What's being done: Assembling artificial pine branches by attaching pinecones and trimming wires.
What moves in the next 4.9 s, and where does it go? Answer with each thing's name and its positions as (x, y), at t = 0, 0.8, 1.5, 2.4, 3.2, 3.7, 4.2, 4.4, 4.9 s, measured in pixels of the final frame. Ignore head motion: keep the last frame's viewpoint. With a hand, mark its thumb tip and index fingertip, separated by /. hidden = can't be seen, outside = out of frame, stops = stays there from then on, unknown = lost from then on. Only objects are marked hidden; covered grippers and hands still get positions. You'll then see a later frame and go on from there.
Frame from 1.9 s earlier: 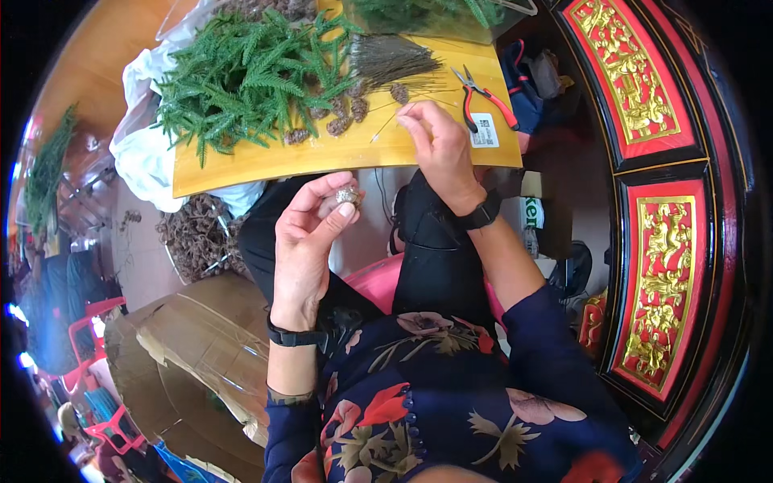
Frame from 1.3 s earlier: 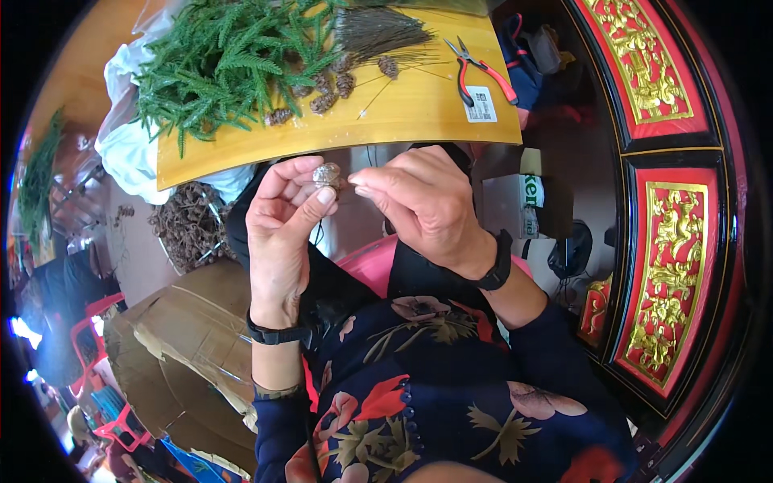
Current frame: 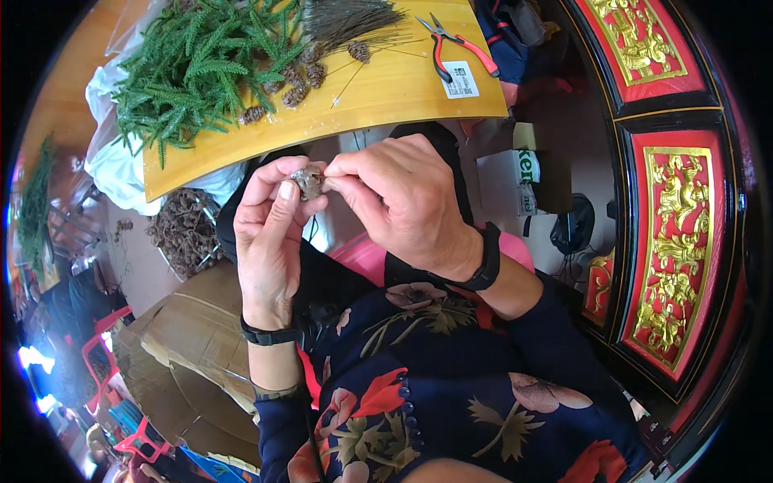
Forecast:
small brown pinecone: (307, 182) (312, 189) (326, 207) (329, 209) (322, 202) (319, 204) (312, 190) (308, 188) (327, 213)
thin metal wire: (321, 179) (319, 185) (295, 203) (315, 190) (326, 189) (324, 192) (319, 182) (311, 172) (326, 188)
left hand: (288, 185)/(299, 158) (289, 192)/(303, 168) (305, 209)/(320, 187) (326, 211)/(305, 164) (314, 193)/(324, 192) (313, 198)/(325, 198) (321, 185)/(318, 182) (312, 184)/(318, 188) (320, 204)/(333, 212)
right hand: (343, 176)/(345, 170) (346, 176)/(347, 172) (355, 174)/(356, 167) (332, 189)/(330, 188) (345, 187)/(337, 178) (343, 185)/(322, 182) (341, 176)/(333, 164) (348, 163)/(337, 153) (341, 194)/(339, 189)

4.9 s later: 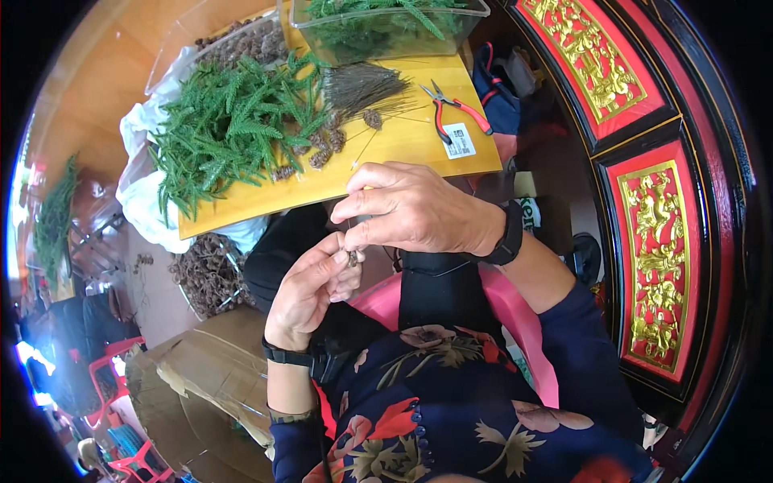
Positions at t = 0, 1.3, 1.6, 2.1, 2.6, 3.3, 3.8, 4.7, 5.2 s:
small brown pinecone: (351, 257) (359, 229) (362, 225) (369, 224) (372, 256) (367, 238) (369, 239) (365, 260) (371, 242)
thin metal wire: (350, 237) (365, 214) (367, 209) (374, 206) (371, 212) (367, 221) (365, 230) (361, 248) (368, 229)
green artificial pine sprig: hidden (294, 109) (276, 69) (293, 138) (341, 230) (352, 197) (348, 213) (349, 224) (351, 209)
green artificial pine sprig: hidden hidden (265, 83) (271, 114) (326, 192) (310, 187) (322, 208) (329, 237) (293, 162)
left hand: (346, 249)/(355, 257) (290, 133)/(292, 119) (257, 87)/(257, 82) (272, 164)/(280, 149) (294, 202)/(325, 195) (318, 213)/(317, 201) (305, 217)/(312, 209) (335, 228)/(330, 221) (332, 234)/(325, 220)
right hand: (363, 241)/(362, 237) (373, 210)/(366, 212) (376, 209)/(367, 212) (382, 204)/(374, 207) (376, 234)/(377, 227) (374, 220)/(370, 221) (373, 234)/(375, 228) (373, 244)/(374, 241) (375, 230)/(377, 225)

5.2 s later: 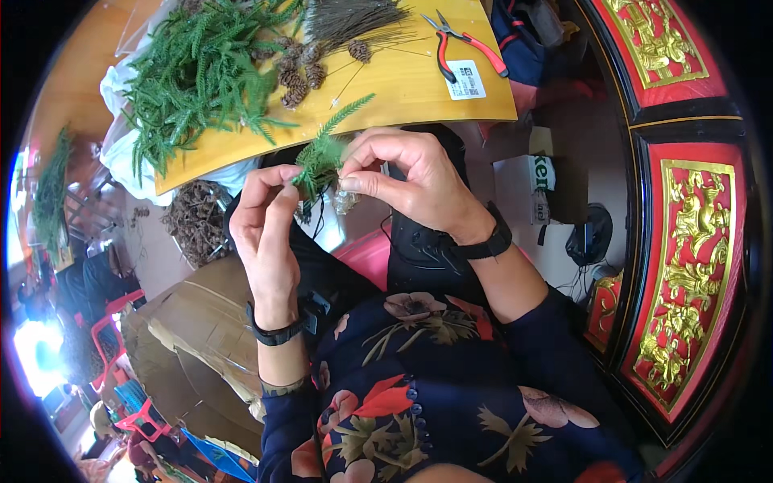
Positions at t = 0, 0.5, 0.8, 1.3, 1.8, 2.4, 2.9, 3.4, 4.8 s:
small brown pinecone: (343, 199) (341, 197) (350, 182) (346, 194) hidden hidden hidden (322, 189) hidden
green artificial pine sprig: (320, 159) (316, 169) (329, 160) (329, 153) (339, 157) (340, 164) (342, 167) (316, 174) (330, 162)
left hand: (299, 189)/(290, 173) (297, 182)/(280, 170) (306, 179)/(303, 169) (311, 176)/(305, 167) (325, 175)/(322, 164) (320, 173)/(322, 161) (323, 173)/(328, 161) (286, 171)/(297, 166) (329, 188)/(318, 165)
right hand: (349, 185)/(351, 179) (344, 185)/(347, 177) (351, 167)/(355, 162) (351, 177)/(354, 172) (352, 172)/(358, 169) (352, 174)/(362, 169) (353, 177)/(363, 176) (333, 197)/(330, 174) (345, 199)/(337, 194)

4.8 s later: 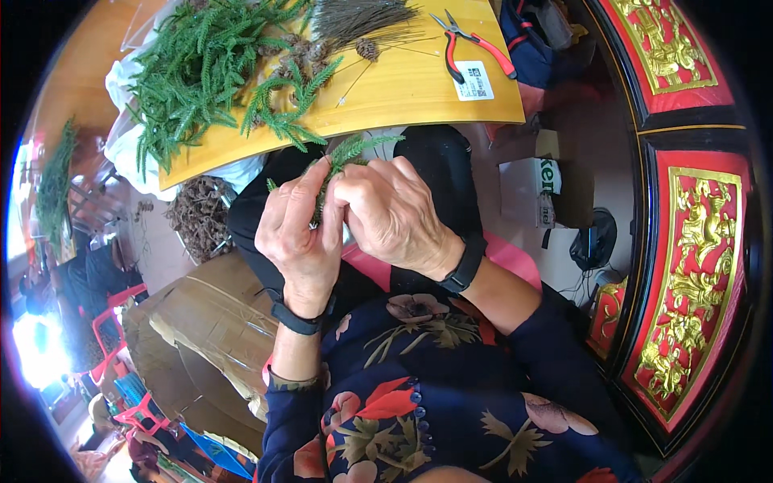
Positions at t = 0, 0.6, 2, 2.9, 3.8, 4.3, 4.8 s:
small brown pinecone: hidden (313, 226) hidden (311, 231) (302, 262) (302, 243) (303, 247)
thin metal wire: hidden (306, 177) (332, 187) (320, 186) hidden hidden hidden
green artificial pine sprig: (338, 161) (329, 210) (344, 217) (344, 227) (333, 278) (324, 237) (321, 287)
red and black needle-nose pliers: (464, 42) (464, 42) (464, 42) (436, 82) (365, 196) (358, 187) (353, 200)
left hand: (337, 186)/(326, 164) (301, 192)/(303, 182) (331, 201)/(327, 192) (309, 197)/(311, 185) (304, 221)/(328, 206) (300, 205)/(302, 193) (299, 237)/(326, 212)
right hand: (352, 199)/(344, 193) (332, 168)/(328, 161) (346, 184)/(345, 178) (429, 100)/(439, 80) (381, 185)/(361, 167) (387, 199)/(382, 175) (368, 183)/(340, 166)

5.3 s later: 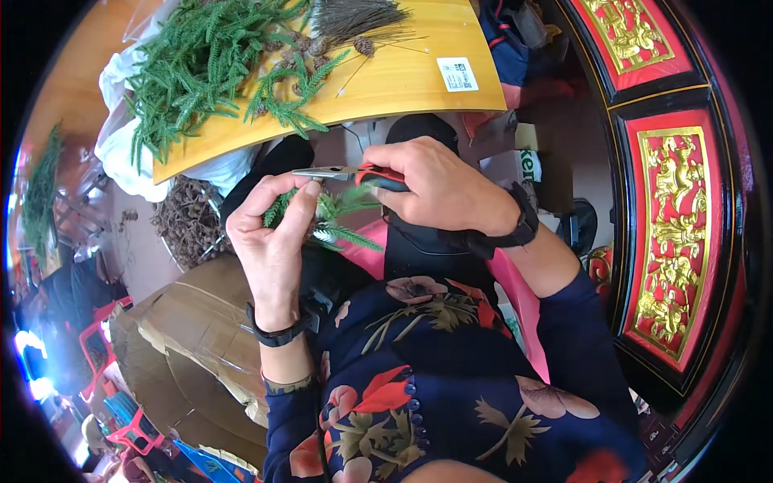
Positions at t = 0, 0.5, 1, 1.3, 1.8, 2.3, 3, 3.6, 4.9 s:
small brown pinecone: (310, 227) (299, 275) (343, 309) hidden hidden hidden hidden hidden hidden
green artificial pine sprig: (324, 217) (337, 282) (371, 297) (350, 262) (331, 261) (340, 268) (332, 261) (347, 284) hidden
red and black needle-nose pliers: (359, 175) (375, 207) (388, 262) (393, 241) (377, 258) (380, 252) (374, 254) stops
left hand: (309, 191)/(311, 183) (310, 228)/(321, 211) (343, 282)/(344, 263) (327, 255)/(323, 241) (311, 242)/(308, 227) (319, 251)/(316, 238) (311, 245)/(305, 233) (307, 256)/(310, 243) unknown
right hand: (385, 196)/(374, 177) (393, 192)/(375, 176) (406, 250)/(395, 234) (414, 230)/(414, 214) (393, 249)/(398, 233) (393, 247)/(398, 231) (387, 247)/(398, 227) (391, 233)/(392, 209) (385, 247)/(390, 220)

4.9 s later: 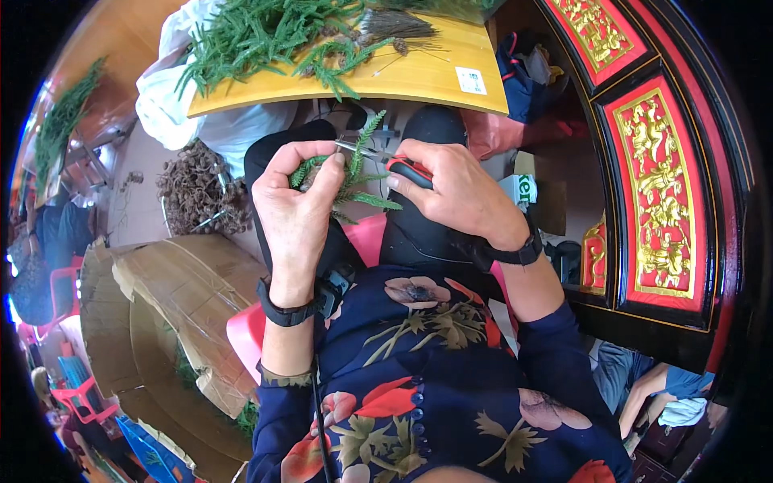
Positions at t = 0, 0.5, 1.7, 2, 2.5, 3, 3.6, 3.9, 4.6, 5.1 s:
small brown pinecone: hidden (319, 183) hidden hidden hidden (288, 171) (278, 167) (274, 165) (285, 168) (286, 172)
thin metal wire: (337, 147) hidden (310, 131) (311, 136) hidden hidden hidden hidden hidden hidden
green artificial pine sprig: hidden (338, 176) (328, 163) (331, 166) (324, 174) (312, 183) (314, 161) (305, 155) (318, 155) (320, 165)
red and black needle-nose pliers: (389, 161) (374, 138) (358, 145) (361, 144) (357, 133) (341, 124) (338, 130) (338, 121) (350, 142) (355, 146)
right hand: (394, 184)/(402, 165) (396, 149)/(393, 129) (359, 175)/(371, 171) (367, 178)/(376, 165) (376, 152)/(384, 127) (374, 114)/(370, 100) (378, 152)/(374, 134) (373, 154)/(364, 135) (381, 169)/(365, 161) (393, 174)/(377, 161)

